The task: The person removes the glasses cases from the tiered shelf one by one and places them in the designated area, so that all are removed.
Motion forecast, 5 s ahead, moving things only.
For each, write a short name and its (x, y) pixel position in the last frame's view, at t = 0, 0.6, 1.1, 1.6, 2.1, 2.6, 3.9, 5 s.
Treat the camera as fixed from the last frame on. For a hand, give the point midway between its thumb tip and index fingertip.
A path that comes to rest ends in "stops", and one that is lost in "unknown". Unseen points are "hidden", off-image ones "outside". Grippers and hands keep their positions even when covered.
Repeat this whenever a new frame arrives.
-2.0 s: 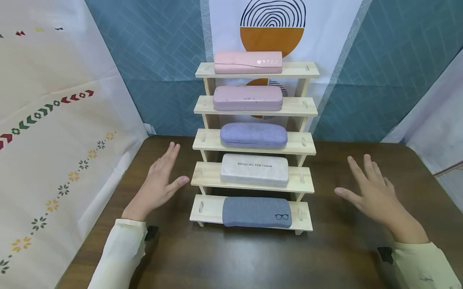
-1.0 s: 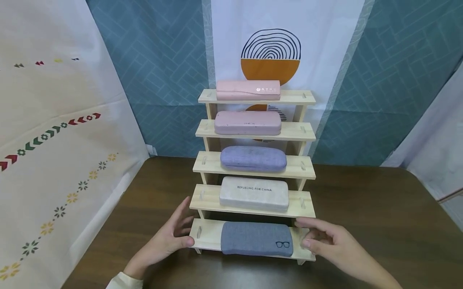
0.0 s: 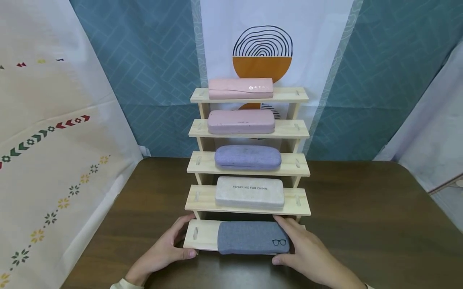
blue-gray fabric glasses case: (253, 238) (262, 242) (281, 240) (309, 238) (336, 230) (362, 219) (364, 246) (369, 253)
right hand: (270, 237) (279, 239) (301, 235) (329, 230) (355, 221) (380, 215) (385, 244) (367, 208)

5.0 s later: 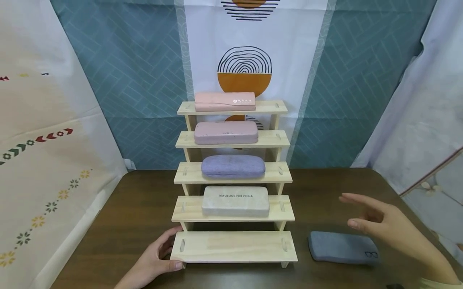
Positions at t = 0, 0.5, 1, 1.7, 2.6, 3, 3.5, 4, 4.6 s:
white glasses case with text: (236, 201) (236, 201) (237, 201) (246, 206) (276, 208) (292, 203) (312, 205) (330, 203) (339, 211)
right hand: (345, 208) (290, 199) (260, 199) (266, 206) (298, 206) (315, 202) (336, 202) (354, 202) (361, 209)

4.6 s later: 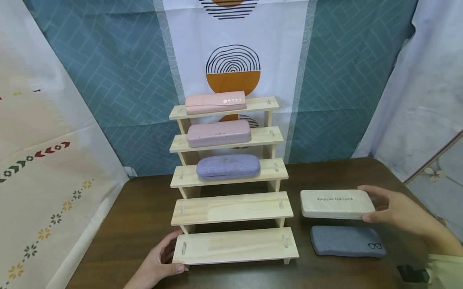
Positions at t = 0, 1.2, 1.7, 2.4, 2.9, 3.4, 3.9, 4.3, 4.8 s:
blue-gray fabric glasses case: (347, 242) (347, 242) (347, 242) (351, 240) (352, 240) (352, 240) (332, 245) stops
white glasses case with text: (337, 204) (344, 215) (346, 214) (347, 211) (348, 211) (345, 210) (320, 226) stops
right hand: (359, 201) (360, 213) (360, 214) (365, 220) (364, 222) (361, 216) (320, 212) (308, 198) (274, 165)

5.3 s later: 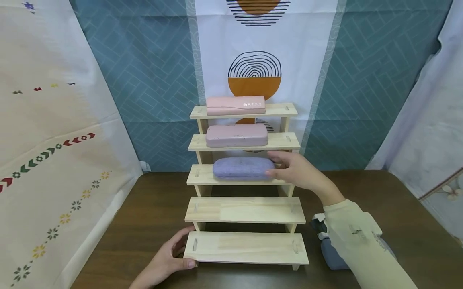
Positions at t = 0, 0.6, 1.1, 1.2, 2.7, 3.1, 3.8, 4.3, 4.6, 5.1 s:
purple rounded glasses case: (244, 169) (244, 169) (249, 169) (249, 169) (286, 170) (295, 170) (307, 172) (316, 173) (320, 174) (327, 175)
right hand: (265, 163) (257, 167) (262, 167) (263, 167) (299, 170) (309, 171) (320, 173) (330, 175) (334, 176) (341, 178)

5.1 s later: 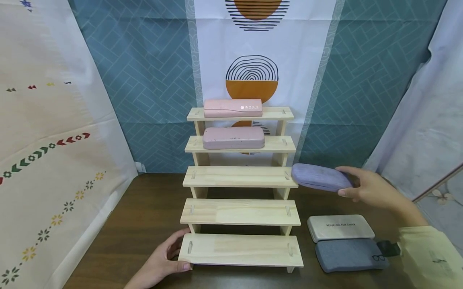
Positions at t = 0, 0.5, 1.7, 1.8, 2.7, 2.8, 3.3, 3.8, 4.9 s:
purple rounded glasses case: (322, 178) (328, 183) (328, 200) (328, 201) (330, 204) (330, 204) (330, 204) (329, 204) (312, 213)
right hand: (335, 181) (341, 186) (339, 201) (341, 202) (344, 205) (344, 205) (337, 201) (338, 202) (308, 141)

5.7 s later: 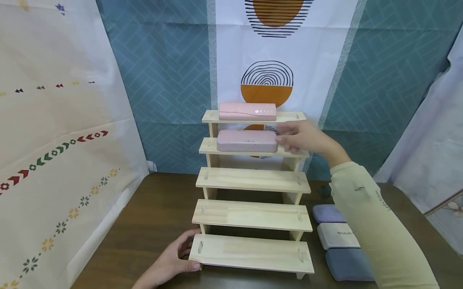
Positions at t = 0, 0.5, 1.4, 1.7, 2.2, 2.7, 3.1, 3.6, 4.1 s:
mauve glasses case: (247, 141) (247, 141) (253, 142) (258, 143) (269, 145) (279, 146) (288, 147) (300, 147) (306, 148)
right hand: (274, 134) (265, 141) (268, 144) (273, 143) (285, 144) (298, 145) (306, 146) (319, 148) (324, 150)

